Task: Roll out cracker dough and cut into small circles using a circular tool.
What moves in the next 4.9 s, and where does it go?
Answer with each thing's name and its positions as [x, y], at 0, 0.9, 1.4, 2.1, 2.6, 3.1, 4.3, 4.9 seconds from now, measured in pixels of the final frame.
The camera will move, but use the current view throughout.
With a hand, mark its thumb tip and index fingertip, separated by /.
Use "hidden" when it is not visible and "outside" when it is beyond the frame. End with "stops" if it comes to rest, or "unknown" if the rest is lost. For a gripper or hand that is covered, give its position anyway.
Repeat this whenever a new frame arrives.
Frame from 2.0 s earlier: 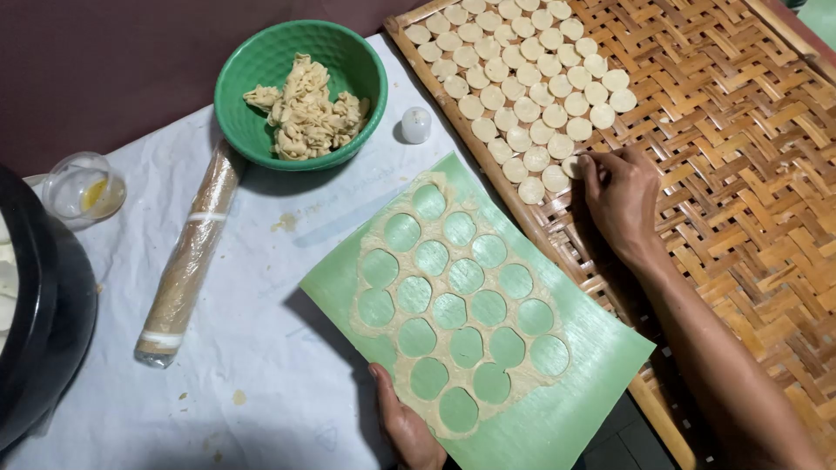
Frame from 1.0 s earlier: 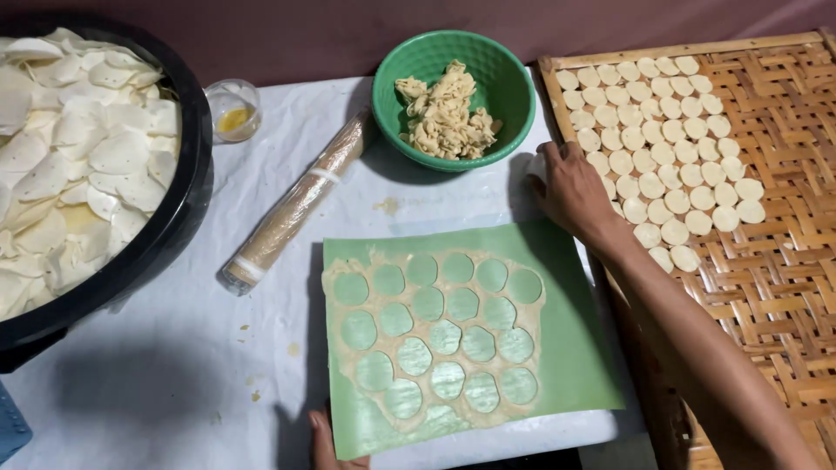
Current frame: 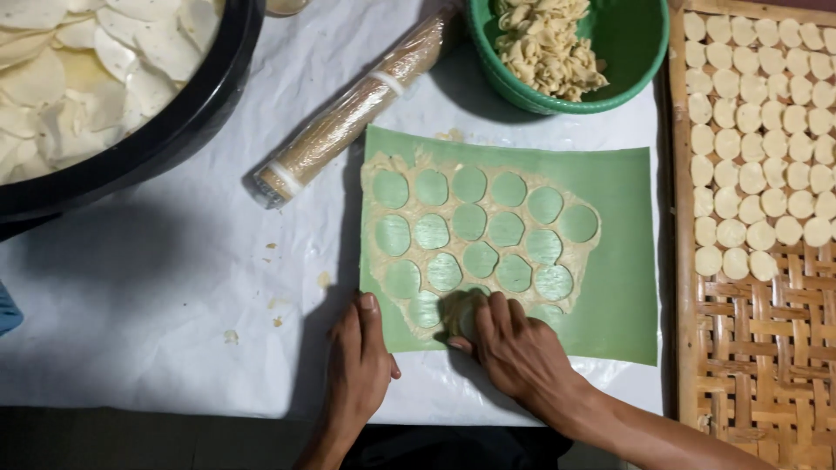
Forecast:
green plastic mat: [509, 248] [508, 228] [514, 229] [494, 232] [498, 238] [512, 258] [538, 272] [538, 273]
small white circular cutter: [473, 311] [615, 263] [490, 262] [566, 238] [571, 231] [580, 189] [435, 171] [454, 262]
large piece of cracker dough: [477, 248] [478, 212] [509, 195] [496, 178] [476, 189] [492, 202] [465, 237] [484, 299]
left hand: [371, 300]/[390, 323] [413, 316]/[398, 317] [403, 314]/[394, 311] [393, 316]/[387, 305] [393, 324]/[384, 301] [391, 331]/[377, 296] [402, 330]/[385, 306] [402, 328]/[389, 318]
right hand: [456, 336]/[486, 292] [605, 255]/[635, 258] [486, 267]/[497, 249] [556, 241]/[589, 243] [561, 227]/[592, 234] [573, 188]/[601, 199] [424, 187]/[429, 168] [471, 266]/[471, 249]

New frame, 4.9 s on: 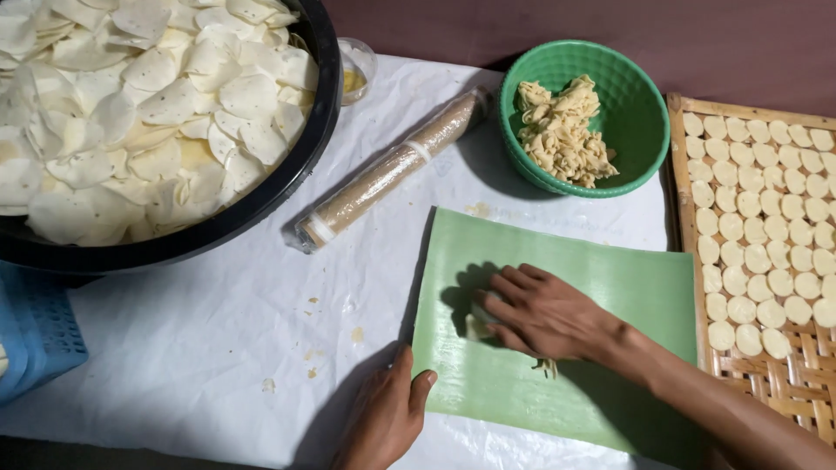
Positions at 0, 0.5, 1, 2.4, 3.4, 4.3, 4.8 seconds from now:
plastic-wrapped wooden rolling pin: [392, 170] [392, 170] [392, 170] [392, 170] [389, 179] [488, 286] [493, 290]
small white circular cutter: [481, 317] [623, 272] [637, 228] [650, 232] stops
large piece of cracker dough: [522, 342] [617, 362] [617, 362] [613, 300] [540, 307] stops
left hand: [427, 380]/[414, 369] [420, 375]/[405, 378] [414, 362]/[397, 374] [416, 345]/[403, 363] [383, 223]/[364, 193] [453, 310]/[473, 264] [448, 311]/[480, 264]
right hand: [494, 322]/[493, 307] [611, 272]/[642, 266] [628, 234]/[656, 218] [611, 319]/[611, 297] [622, 311]/[638, 276] [549, 350]/[562, 337] [570, 355]/[555, 313]

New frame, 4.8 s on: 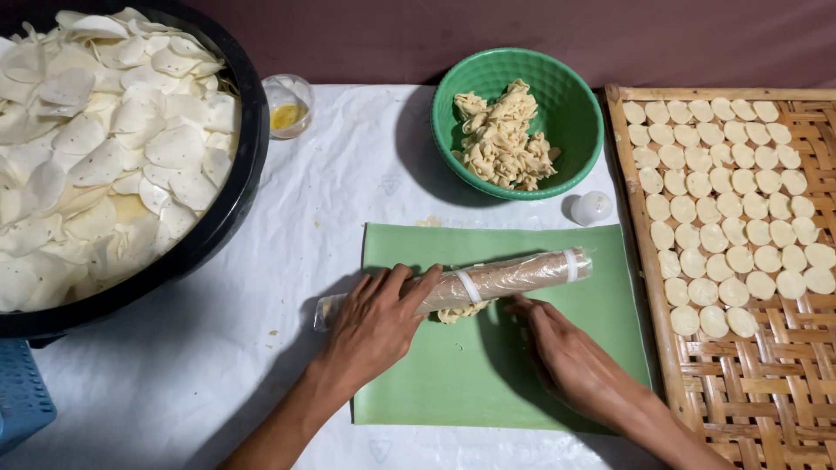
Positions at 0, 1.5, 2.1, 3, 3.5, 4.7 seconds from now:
plastic-wrapped wooden rolling pin: [455, 287] [461, 311] [459, 305] [465, 310] [468, 325] [470, 330]
left hand: [413, 313]/[436, 264] [444, 309]/[421, 267] [451, 278]/[417, 237] [449, 270]/[414, 221] [445, 282]/[414, 243] [441, 306]/[421, 263]
right hand: [538, 341]/[519, 302] [509, 299]/[520, 253] [501, 283]/[516, 226] [493, 250]/[525, 240] [498, 278]/[530, 231] [504, 298]/[529, 252]

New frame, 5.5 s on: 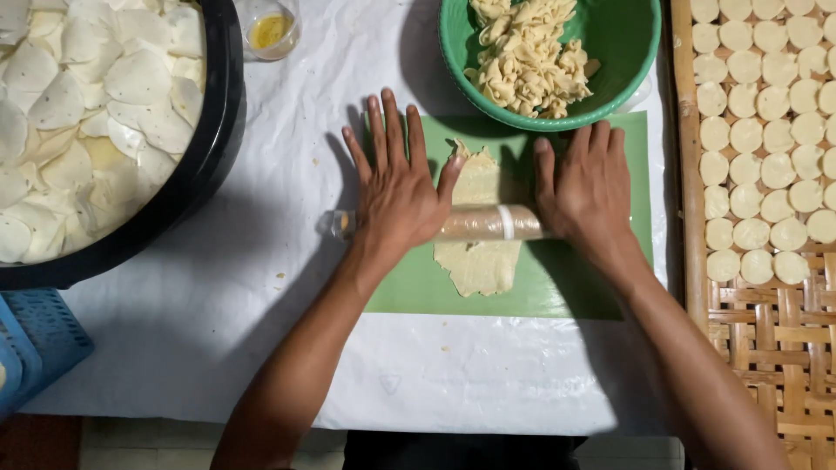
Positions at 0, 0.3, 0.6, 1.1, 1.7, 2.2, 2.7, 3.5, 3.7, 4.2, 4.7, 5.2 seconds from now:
green plastic mat: [507, 215] [507, 215] [507, 215] [508, 219] [423, 265] [417, 291] stops
plastic-wrapped wooden rolling pin: [468, 223] [481, 276] [473, 240] [468, 290] [420, 211] [433, 238] [433, 255] [435, 272] [443, 261] [443, 261] [464, 330] [448, 238]
left hand: [457, 156]/[408, 110] [465, 276]/[428, 221] [465, 194]/[420, 136] [424, 307]/[420, 265] [382, 250]/[371, 198] [394, 271]/[397, 232] [428, 251]/[390, 201] [425, 281]/[395, 228] [414, 231]/[371, 183] [418, 236]/[378, 186] [449, 390]/[414, 326] [444, 238]/[406, 186]
right hand: [543, 144]/[569, 129] [527, 258]/[570, 203] [532, 196]/[568, 142] [656, 252]/[669, 228] [552, 303]/[589, 286] [489, 187]/[503, 185] [484, 218]/[498, 158] [489, 226]/[507, 180] [487, 210]/[506, 152] [487, 212]/[509, 151] [510, 366]/[524, 305] [490, 229]/[505, 169]

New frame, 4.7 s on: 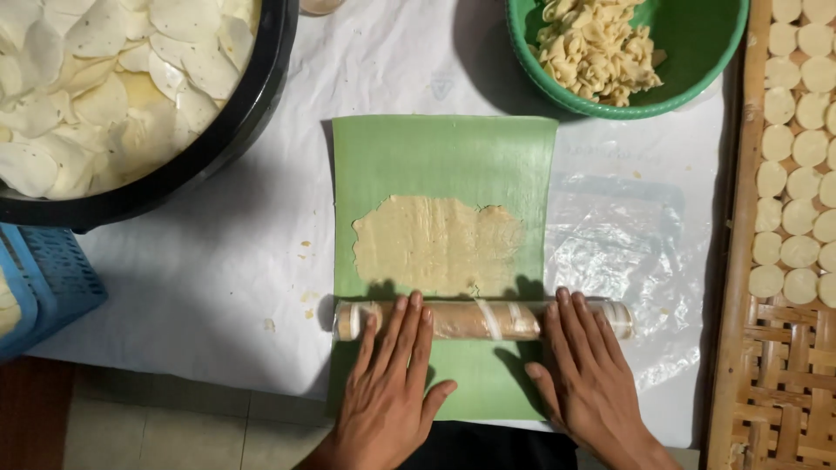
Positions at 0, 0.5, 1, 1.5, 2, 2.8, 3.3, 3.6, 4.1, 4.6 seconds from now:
green plastic mat: [440, 268] [440, 268] [440, 268] [445, 273] [474, 258] [524, 248] [524, 248] [524, 248] [488, 257] [482, 263]
plastic-wrapped wooden rolling pin: [481, 320] [474, 225] [477, 238] [493, 191] [468, 195] [430, 186] [436, 186] [437, 186] [430, 194] [473, 182]
small lump of dough: hidden hidden hidden hidden hidden hidden [630, 57] [580, 201] [568, 183] [542, 195]
left hand: [458, 379]/[431, 310] [470, 224]/[438, 166] [473, 270]/[441, 207] [491, 174]/[457, 112] [445, 217]/[460, 172] [430, 210]/[421, 167] [436, 211]/[427, 165] [437, 216]/[430, 168] [420, 224]/[420, 177] [452, 213]/[456, 165]
right hand: [524, 362]/[546, 301] [520, 220]/[543, 159] [519, 260]/[555, 203] [526, 379]/[559, 337] [619, 243]/[619, 235] outside [631, 74]/[643, 42] [596, 220]/[593, 208] [623, 248]/[654, 199] [559, 213]/[571, 198]

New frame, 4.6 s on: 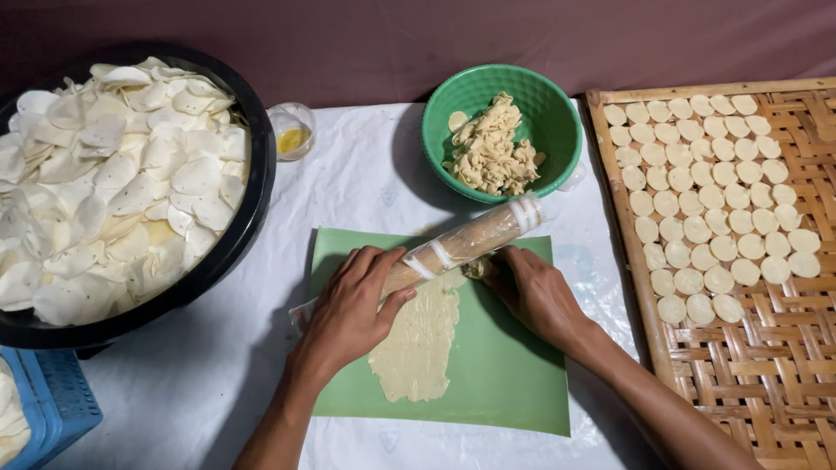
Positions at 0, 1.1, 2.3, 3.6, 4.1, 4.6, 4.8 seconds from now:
plastic-wrapped wooden rolling pin: [418, 266] [467, 283] [463, 287] [467, 311] [475, 318] [475, 314] [479, 346]
left hand: [406, 293]/[402, 255] [465, 302]/[473, 263] [458, 242]/[430, 206] [470, 302]/[449, 257] [461, 282]/[434, 238] [464, 271]/[432, 227] [470, 346]/[442, 300]
right hand: [498, 281]/[503, 267] [519, 253]/[526, 236] [524, 252]/[538, 225] [522, 288]/[548, 248] [512, 277]/[548, 224] [514, 266]/[546, 218] [519, 348]/[548, 295]

